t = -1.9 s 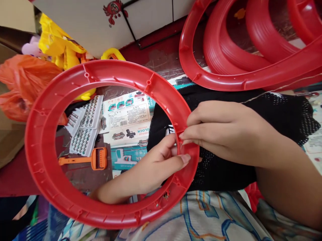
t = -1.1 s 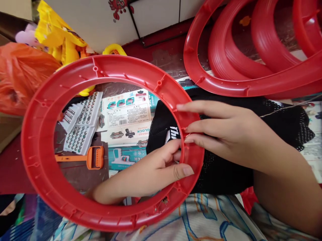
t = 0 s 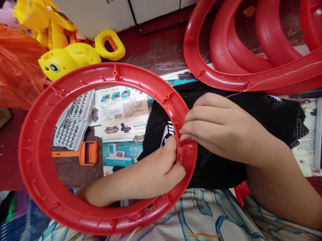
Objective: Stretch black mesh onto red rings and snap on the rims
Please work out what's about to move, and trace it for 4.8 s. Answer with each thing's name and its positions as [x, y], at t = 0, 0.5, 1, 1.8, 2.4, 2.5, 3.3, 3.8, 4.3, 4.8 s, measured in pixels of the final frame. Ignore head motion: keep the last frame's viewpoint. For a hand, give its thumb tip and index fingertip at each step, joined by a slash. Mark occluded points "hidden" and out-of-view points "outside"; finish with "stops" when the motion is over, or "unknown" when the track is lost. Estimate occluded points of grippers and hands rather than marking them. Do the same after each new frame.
red plastic ring: [108, 149] [122, 154] [108, 149] [93, 138] [94, 136] [96, 137] [102, 143] [104, 147] [117, 152] [104, 152]
thin copper wire: [247, 90] [250, 93] [245, 90] [241, 83] [241, 76] [241, 77] [228, 77] [234, 79] [240, 76] [246, 78]
left hand: [183, 161]/[187, 152] [193, 147]/[189, 151] [183, 144]/[178, 135] [181, 168]/[183, 155] [191, 157]/[196, 148] [190, 155]/[196, 150] [185, 160]/[187, 152] [181, 171]/[183, 151] [188, 146]/[178, 148] [185, 167]/[185, 157]
right hand: [184, 129]/[186, 133] [182, 129]/[185, 130] [181, 129]/[186, 130] [184, 135]/[195, 147] [188, 138]/[198, 151] [187, 139]/[198, 152] [182, 141]/[194, 151] [185, 134]/[185, 140] [179, 132]/[183, 134] [186, 137]/[188, 138]

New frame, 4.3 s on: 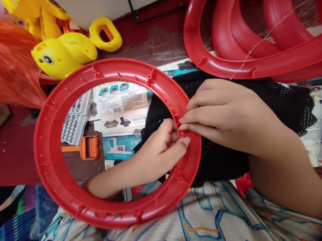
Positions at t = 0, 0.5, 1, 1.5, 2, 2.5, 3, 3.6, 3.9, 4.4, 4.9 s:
red plastic ring: [117, 143] [104, 144] [108, 148] [115, 145] [113, 147] [112, 149] [114, 147] [91, 144] [98, 144] [108, 144] [73, 153]
thin copper wire: [249, 55] [257, 55] [254, 78] [277, 92] [274, 77] [187, 145] [183, 132] [182, 138] [186, 136] [187, 126] [183, 136]
left hand: [191, 137]/[180, 140] [187, 159]/[188, 149] [190, 165]/[193, 151] [199, 146]/[197, 145] [188, 142]/[190, 143] [189, 162]/[190, 159] [196, 141]/[192, 137] [186, 150]/[182, 151] [191, 155]/[185, 153] [197, 136]/[194, 136] unknown
right hand: [182, 121]/[185, 125] [189, 125]/[190, 129] [192, 127]/[191, 133] [191, 124]/[192, 129] [188, 121]/[198, 125] [189, 121]/[191, 128] [185, 116]/[188, 120] [188, 115]/[185, 119] [190, 115]/[187, 122] [191, 114]/[188, 119] [188, 122]/[190, 119]

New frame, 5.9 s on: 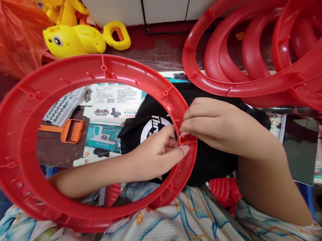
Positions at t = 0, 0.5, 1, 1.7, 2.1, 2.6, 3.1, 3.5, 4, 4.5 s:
red plastic ring: [94, 143] [100, 130] [102, 131] [110, 133] [112, 133] [99, 132] [101, 125] [98, 130] [100, 131] [101, 130]
thin copper wire: [180, 139] [181, 136] [179, 134] [194, 117] [196, 115] [177, 133] stops
left hand: [190, 145]/[187, 139] [192, 148]/[190, 126] [190, 144]/[185, 125] [188, 144]/[182, 131] [189, 143]/[185, 132] [188, 141]/[185, 121] [182, 148]/[184, 123] [191, 146]/[185, 126] [186, 143]/[184, 129] [188, 144]/[186, 128]
right hand: [185, 126]/[183, 132] [185, 128]/[185, 134] [184, 125]/[184, 129] [296, 42]/[258, 45] [266, 72]/[287, 37] [179, 132]/[180, 126] [184, 126]/[181, 132] [180, 130]/[182, 133] [180, 125]/[182, 132] [179, 129]/[186, 135]

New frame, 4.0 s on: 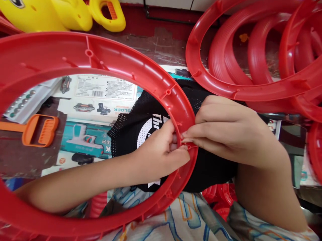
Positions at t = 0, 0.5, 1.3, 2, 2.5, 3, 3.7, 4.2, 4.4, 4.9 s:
red plastic ring: [80, 136] [82, 135] [80, 133] [84, 126] [92, 120] [89, 111] [83, 112] [81, 114] [79, 115] [81, 113]
thin copper wire: [182, 142] [183, 142] [183, 141] [186, 146] [190, 145] [198, 157] [195, 145] [186, 148] [182, 149] [182, 146]
left hand: [190, 150]/[188, 134] [193, 152]/[191, 133] [193, 150]/[190, 135] [193, 153]/[190, 134] [191, 153]/[196, 134] [173, 193]/[200, 127] [173, 179]/[185, 125] [173, 177]/[187, 126] [174, 177]/[188, 126] [184, 168]/[197, 134]
right hand: [188, 131]/[189, 139] [187, 135]/[192, 142] [185, 139]/[198, 152] [194, 136]/[210, 154] [197, 141]/[200, 146] [216, 146]/[212, 148] [209, 137]/[209, 134] unknown

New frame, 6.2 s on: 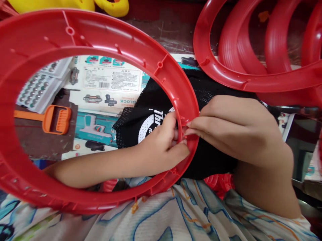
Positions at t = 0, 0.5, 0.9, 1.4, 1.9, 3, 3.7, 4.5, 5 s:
red plastic ring: [90, 112] [90, 114] [87, 118] [85, 120] [83, 120] [88, 123] [89, 121] [94, 122] [70, 115]
thin copper wire: [184, 133] [185, 129] [196, 129] [182, 122] [188, 122] [185, 122] [183, 122] [190, 128] [193, 132]
left hand: [189, 144]/[188, 125] [190, 147]/[195, 127] [192, 145]/[190, 116] [187, 144]/[190, 111] [188, 141]/[188, 115] [186, 147]/[191, 118] [187, 147]/[191, 119] [211, 138]/[200, 114] [192, 138]/[196, 118]
right hand: [192, 120]/[196, 128] [189, 123]/[197, 126] [194, 127]/[196, 130] [185, 120]/[188, 124] [192, 123]/[193, 124] [192, 124]/[190, 132] [193, 105]/[188, 110] [205, 115]/[193, 124] [205, 121]/[207, 125]

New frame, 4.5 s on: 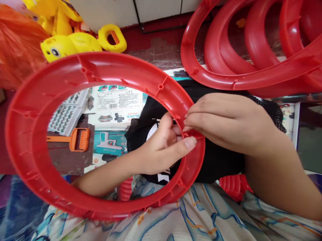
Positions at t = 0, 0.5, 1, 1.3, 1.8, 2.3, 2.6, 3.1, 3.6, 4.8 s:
red plastic ring: [105, 136] [89, 133] [92, 123] [95, 126] [103, 133] [109, 129] [111, 140] [113, 140] [104, 136] [107, 136]
thin copper wire: [184, 131] [187, 134] [184, 139] [181, 131] [184, 136] [189, 133] [184, 133] [185, 137] hidden [181, 140]
left hand: [200, 137]/[191, 117] [189, 141]/[191, 122] [188, 146]/[194, 133] [183, 138]/[185, 129] [188, 157]/[191, 131] [199, 140]/[198, 132] [187, 145]/[184, 121] [192, 157]/[192, 138] [187, 139]/[191, 130] [188, 153]/[186, 150]
right hand: [192, 118]/[188, 127] [192, 123]/[201, 126] [190, 126]/[194, 129] [193, 116]/[202, 122] [196, 119]/[196, 125] [200, 118]/[194, 125] [191, 121]/[197, 125] [189, 130]/[190, 132] unknown

